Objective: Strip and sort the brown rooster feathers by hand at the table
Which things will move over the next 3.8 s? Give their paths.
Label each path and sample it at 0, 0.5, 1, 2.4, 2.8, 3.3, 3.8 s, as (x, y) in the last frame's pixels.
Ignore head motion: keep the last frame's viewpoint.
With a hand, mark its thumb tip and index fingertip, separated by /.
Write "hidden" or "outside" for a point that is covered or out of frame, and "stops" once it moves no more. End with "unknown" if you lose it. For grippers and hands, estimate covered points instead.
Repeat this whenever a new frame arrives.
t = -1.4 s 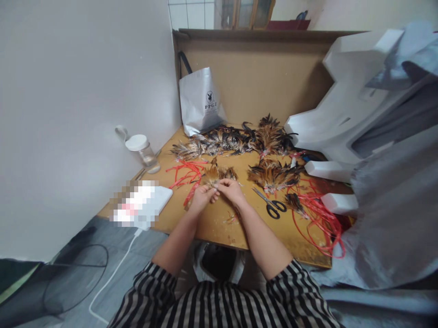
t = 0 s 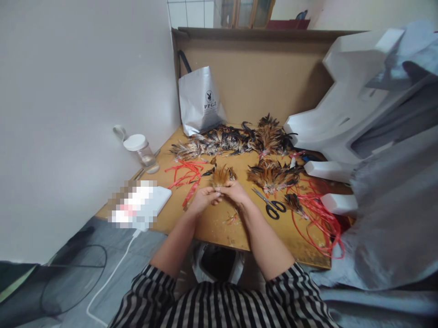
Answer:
small bunch of golden-brown rooster feathers: (220, 179) (220, 179) (220, 179) (206, 177) (208, 177) stops
left hand: (220, 194)/(221, 193) (220, 195)/(222, 197) (218, 191)/(219, 197) (212, 186)/(214, 185) (212, 186)/(215, 186) (216, 190)/(217, 190) (213, 187)/(216, 187)

